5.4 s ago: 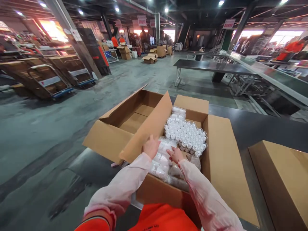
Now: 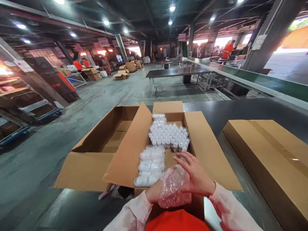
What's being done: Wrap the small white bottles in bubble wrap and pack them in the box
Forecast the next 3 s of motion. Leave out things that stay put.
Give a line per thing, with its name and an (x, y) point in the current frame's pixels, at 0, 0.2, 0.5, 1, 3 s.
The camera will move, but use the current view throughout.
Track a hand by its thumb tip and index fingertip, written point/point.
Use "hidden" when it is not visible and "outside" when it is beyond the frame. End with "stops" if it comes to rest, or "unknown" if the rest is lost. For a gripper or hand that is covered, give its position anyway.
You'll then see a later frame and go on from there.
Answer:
clear bubble wrap sheet: (173, 186) (179, 192) (178, 169) (177, 184) (211, 168)
right hand: (177, 191)/(172, 166) (186, 191)/(185, 184) (185, 174)/(186, 175) (183, 189)/(180, 179) (221, 155)/(222, 150)

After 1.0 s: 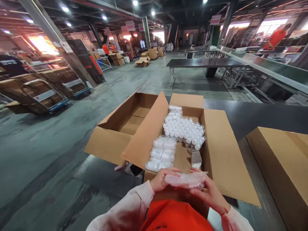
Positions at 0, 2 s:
clear bubble wrap sheet: (185, 180) (225, 175)
left hand: (178, 180)/(181, 180) (190, 152)/(186, 148)
right hand: (193, 187)/(190, 176) (241, 165)/(243, 160)

